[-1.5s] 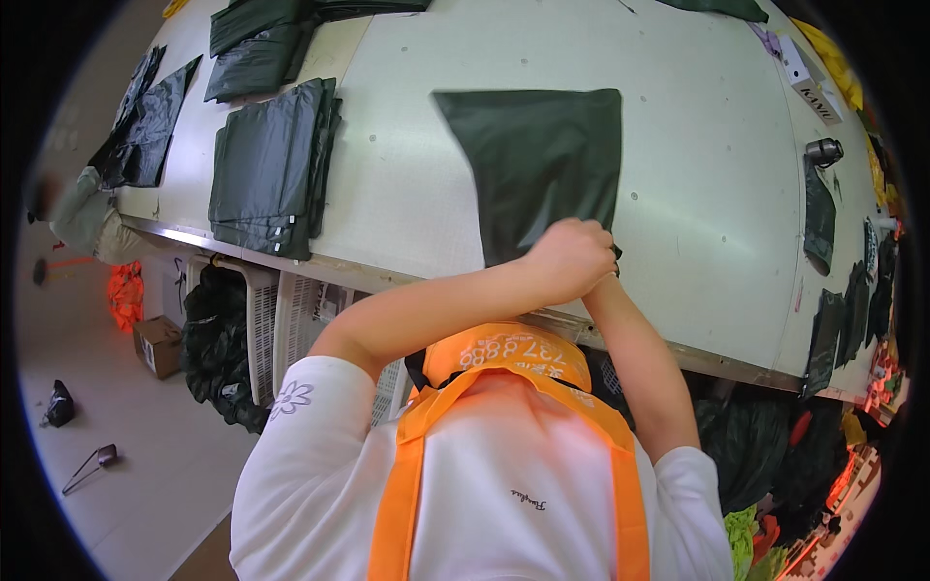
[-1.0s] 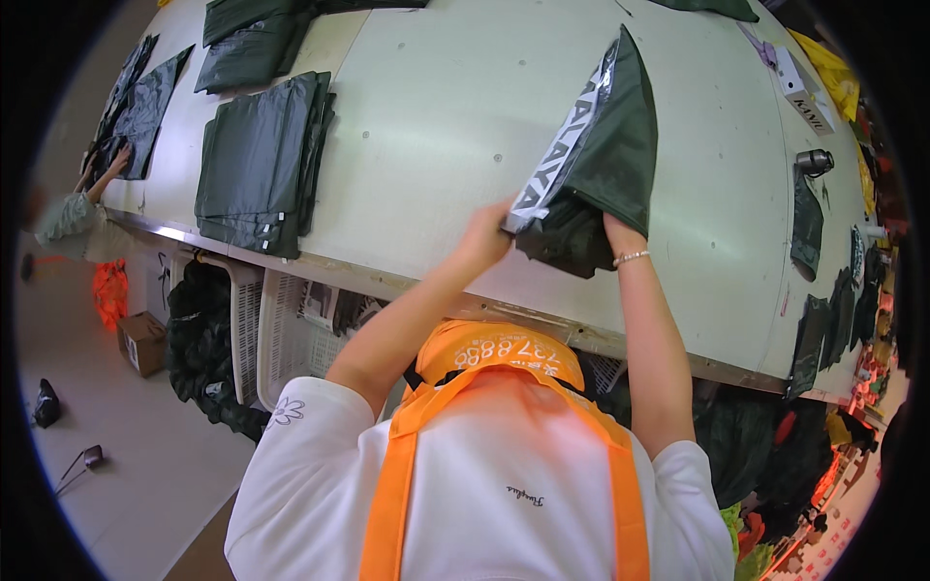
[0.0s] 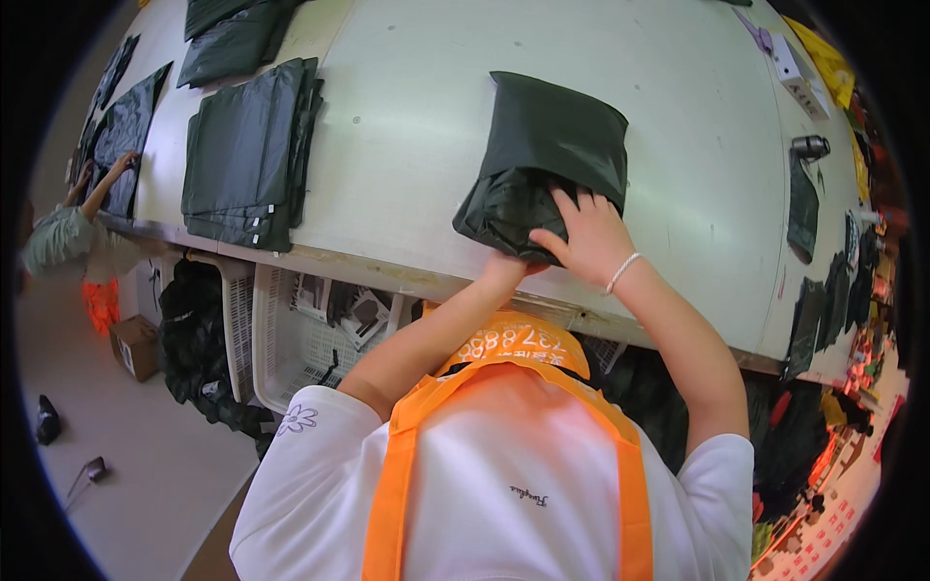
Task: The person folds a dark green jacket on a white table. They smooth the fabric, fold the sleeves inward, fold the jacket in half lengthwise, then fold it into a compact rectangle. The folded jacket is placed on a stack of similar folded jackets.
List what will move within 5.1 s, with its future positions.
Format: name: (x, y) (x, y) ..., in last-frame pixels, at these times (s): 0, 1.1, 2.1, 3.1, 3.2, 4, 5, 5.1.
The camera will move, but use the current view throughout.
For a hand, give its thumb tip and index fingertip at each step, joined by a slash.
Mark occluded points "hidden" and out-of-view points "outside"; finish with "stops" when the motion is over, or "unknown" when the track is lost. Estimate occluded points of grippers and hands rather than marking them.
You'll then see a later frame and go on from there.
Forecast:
dark green pouch with folded jacket: (546, 167) (593, 152) (590, 142) (563, 109) (563, 112) (574, 155) (569, 155) (581, 160)
left hand: (540, 228)/(534, 209) (609, 193)/(661, 196) (595, 180)/(647, 170) (551, 174)/(606, 170) (553, 175)/(609, 170) (591, 211)/(631, 203) (599, 210)/(643, 186) (617, 216)/(651, 176)
right hand: (538, 227)/(560, 191) (597, 225)/(586, 214) (620, 206)/(634, 198) (561, 196)/(556, 194) (562, 199)/(557, 196) (621, 246)/(624, 239) (561, 253)/(558, 254) (570, 249)/(568, 251)

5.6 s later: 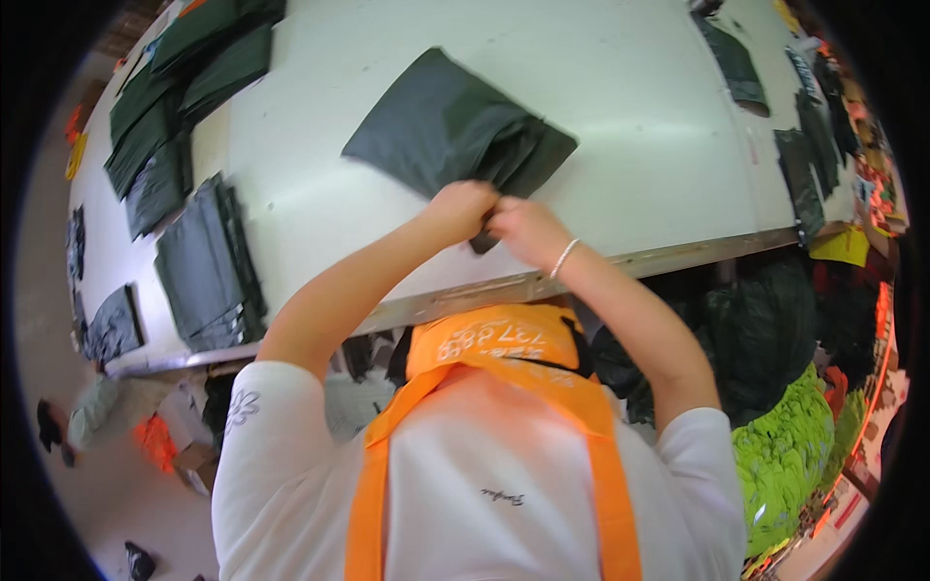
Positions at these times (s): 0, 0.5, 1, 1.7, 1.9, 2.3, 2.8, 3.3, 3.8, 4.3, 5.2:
dark green pouch with folded jacket: (459, 138) (460, 189) (439, 198) (420, 219) (423, 216) (420, 227) (415, 243) (407, 245) (405, 241) (418, 238) (430, 238)
left hand: (481, 221)/(485, 213) (520, 245)/(532, 223) (512, 241)/(511, 220) (492, 219)/(489, 183) (512, 220)/(516, 190) (514, 235)/(503, 226) (468, 216)/(460, 177) (444, 209)/(432, 180) (443, 206)/(438, 174) (418, 168)/(415, 157) (420, 158)/(423, 161)
right hand: (492, 234)/(490, 235) (537, 246)/(542, 243) (532, 235)/(532, 222) (509, 218)/(505, 211) (536, 210)/(534, 205) (536, 214)/(535, 210) (476, 168)/(478, 167) (448, 181)/(457, 185) (445, 196)/(451, 190) (439, 163)/(434, 159) (508, 266)/(513, 263)

